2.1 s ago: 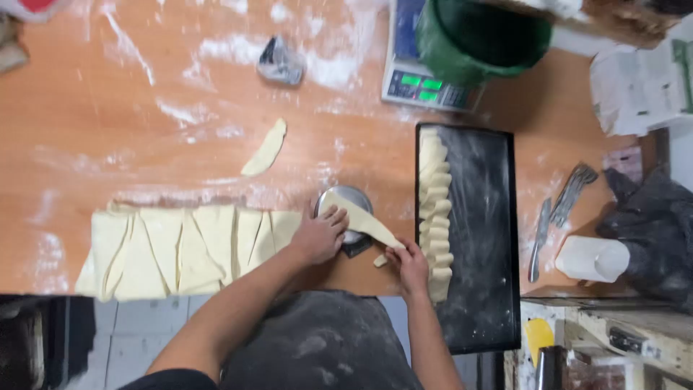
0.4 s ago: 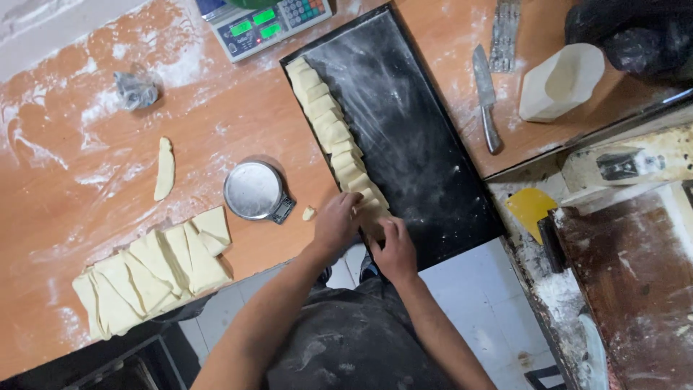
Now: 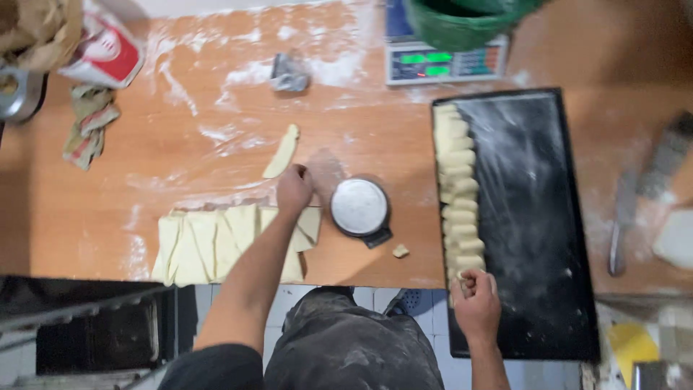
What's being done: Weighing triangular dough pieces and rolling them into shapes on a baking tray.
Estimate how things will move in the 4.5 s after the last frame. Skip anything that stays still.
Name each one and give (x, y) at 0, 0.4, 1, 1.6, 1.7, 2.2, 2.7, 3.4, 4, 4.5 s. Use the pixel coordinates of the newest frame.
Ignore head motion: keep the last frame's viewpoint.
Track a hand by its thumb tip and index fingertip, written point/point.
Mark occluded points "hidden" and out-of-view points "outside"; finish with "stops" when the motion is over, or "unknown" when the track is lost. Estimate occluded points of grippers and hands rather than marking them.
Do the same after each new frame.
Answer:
dough triangle: (309, 225) (314, 216) (307, 231) (359, 193) (354, 190) (337, 184) stops
dough offcut strip: (283, 152) (283, 152) (283, 152) (283, 152) (283, 152) (283, 152) (283, 152) (281, 143) (319, 218) (349, 261)
small dough scrap: (401, 251) (401, 251) (401, 251) (401, 251) (401, 251) (401, 251) (377, 221) hidden hidden hidden
left hand: (309, 172)/(304, 171) (307, 207)/(307, 199) (310, 206)/(315, 209) (343, 187)/(335, 178) (342, 194)/(332, 182) (312, 204)/(309, 193) (290, 237)/(296, 231) (273, 168)/(262, 157) (317, 229)/(323, 216) (349, 272)/(352, 270)
right hand: (454, 281)/(465, 276) (341, 241)/(348, 227) (300, 229)/(303, 231) (375, 207)/(376, 214) (370, 198)/(376, 207) (387, 212)/(385, 203) (376, 222)/(376, 217) (346, 257)/(349, 243) (338, 248)/(345, 221) (351, 264)/(350, 253)

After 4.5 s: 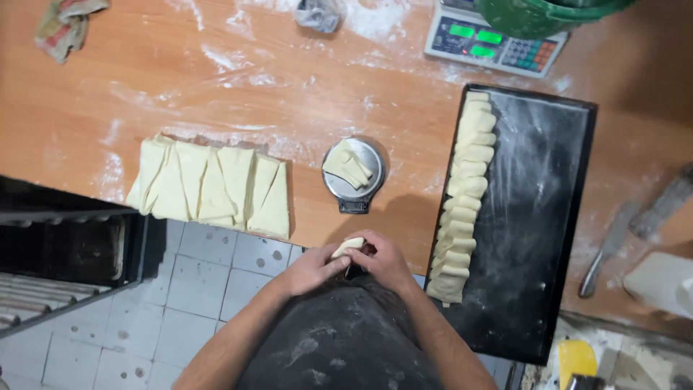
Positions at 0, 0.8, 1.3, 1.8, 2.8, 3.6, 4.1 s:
dough triangle: (348, 164) (348, 164) (348, 164) (348, 164) (348, 164) (345, 169) (353, 183)
dough offcut strip: (348, 247) (328, 256) (325, 263) (312, 264) (364, 258) (380, 217) (380, 217)
left hand: (347, 259)/(348, 256) (327, 260)/(323, 255) (323, 268)/(314, 265) (314, 271)/(306, 268) (369, 259)/(360, 259) (328, 169)/(324, 164) (327, 177)/(337, 168)
right hand: (350, 251)/(351, 239) (371, 202)/(377, 185) (325, 228)/(329, 212) (351, 188)/(353, 176) (374, 262)/(372, 253) (367, 200)/(377, 197) (373, 219)/(384, 207)

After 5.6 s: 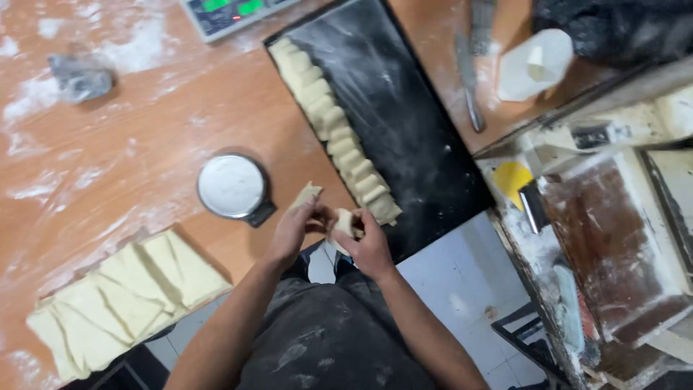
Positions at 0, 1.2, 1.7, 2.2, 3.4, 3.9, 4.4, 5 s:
dough triangle: (344, 225) (406, 235) stops
dough triangle: (200, 271) (200, 271) (218, 266) (211, 273) (235, 195) stops
dough offcut strip: (306, 196) (306, 196) (306, 196) (306, 196) (312, 216) (282, 265) (254, 333) (280, 308)
left hand: (317, 205)/(331, 212) (213, 295)/(232, 289) (199, 319)/(206, 316) (217, 270)/(227, 267) (232, 241)/(217, 238) (282, 270)/(284, 257) (257, 342)/(254, 324) (274, 308)/(280, 305)
right hand: (336, 232)/(344, 217) (279, 264)/(280, 252) (229, 275)/(231, 267) (224, 276)/(220, 249) (322, 206)/(319, 192) (286, 262)/(283, 259) (272, 215)/(266, 203) (280, 316)/(268, 307)

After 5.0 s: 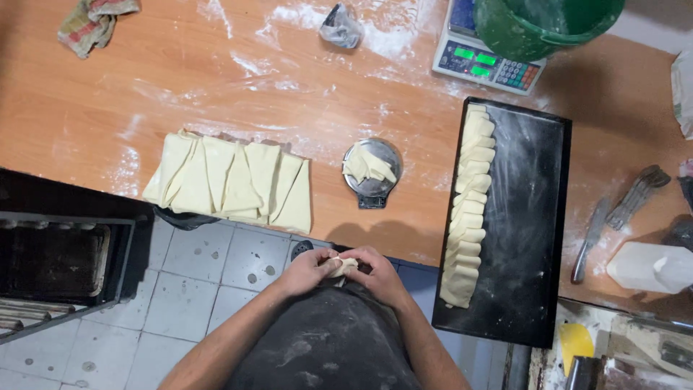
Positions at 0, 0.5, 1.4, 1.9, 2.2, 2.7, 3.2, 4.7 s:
dough triangle: (367, 165) (367, 165) (367, 165) (367, 165) (367, 165) (367, 165) (367, 165) (372, 183)
dough offcut strip: (343, 266) (379, 251) (374, 233) (370, 262) (368, 259) (362, 258) (371, 248) hidden
left hand: (338, 263)/(339, 266) (386, 265)/(392, 254) (376, 235)/(373, 231) (376, 263)/(375, 251) (369, 259)/(369, 252) (370, 259)/(365, 252) (371, 240)/(367, 237) (358, 186)/(360, 177)
right hand: (347, 270)/(342, 257) (402, 217)/(401, 206) (382, 231)/(376, 225) (382, 180)/(371, 163) (409, 219)/(405, 212) (383, 236)/(380, 231) (391, 248)/(384, 238) (388, 195)/(390, 190)

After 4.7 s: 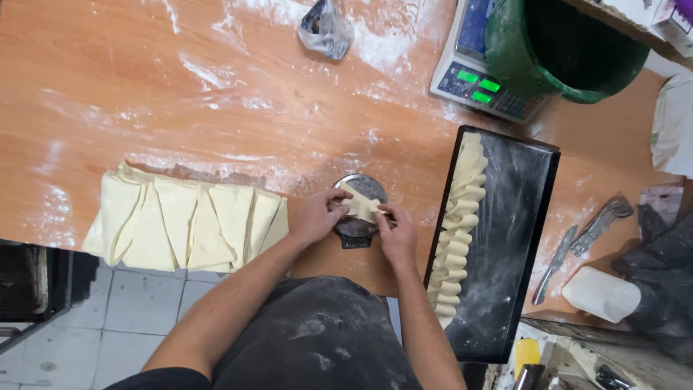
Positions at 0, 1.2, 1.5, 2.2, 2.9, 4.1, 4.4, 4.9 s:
dough triangle: (361, 205) (365, 206) (357, 204) (374, 211) (372, 206) (428, 310) (437, 308) (447, 317)
dough triangle: hidden hidden hidden hidden hidden (348, 251) (348, 251) (297, 228)
left hand: (345, 208)/(346, 195) (351, 223)/(362, 205) (337, 223)/(348, 205) (358, 237)/(371, 209) (354, 193)/(356, 183) (439, 313)/(448, 298) (401, 310)/(404, 295) (290, 235)/(294, 231)
right hand: (377, 216)/(378, 209) (370, 231)/(368, 215) (373, 221)/(371, 206) (389, 230)/(396, 217) (403, 230)/(409, 229) (438, 332)/(459, 325) (449, 325)/(458, 320) (363, 263)/(369, 250)

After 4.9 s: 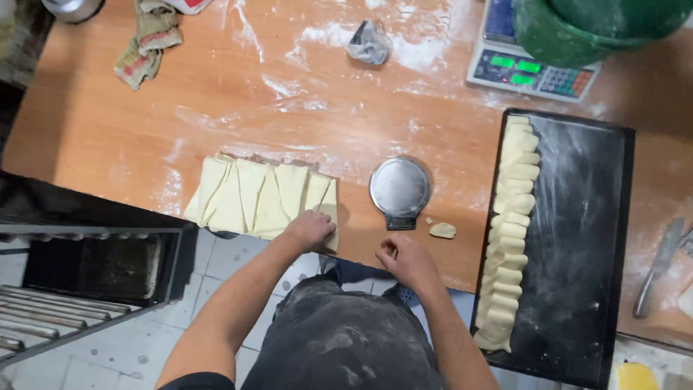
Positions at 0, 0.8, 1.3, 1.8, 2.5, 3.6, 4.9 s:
dough triangle: (324, 217) (327, 216) (368, 182) (355, 172) stops
dough offcut strip: (442, 230) (442, 230) hidden hidden (388, 229) (371, 182) hidden
left hand: (324, 235)/(328, 231) (338, 183)/(331, 193) (349, 160)/(344, 157) (313, 223)/(313, 217) (371, 237)/(369, 223) (294, 239)/(297, 235) (281, 238)/(279, 229)
right hand: (380, 250)/(388, 241) (339, 218)/(334, 220) (392, 203)/(399, 213) (413, 230)/(418, 219) (386, 231)/(391, 218) (392, 233)/(401, 230) (355, 188)/(362, 186)

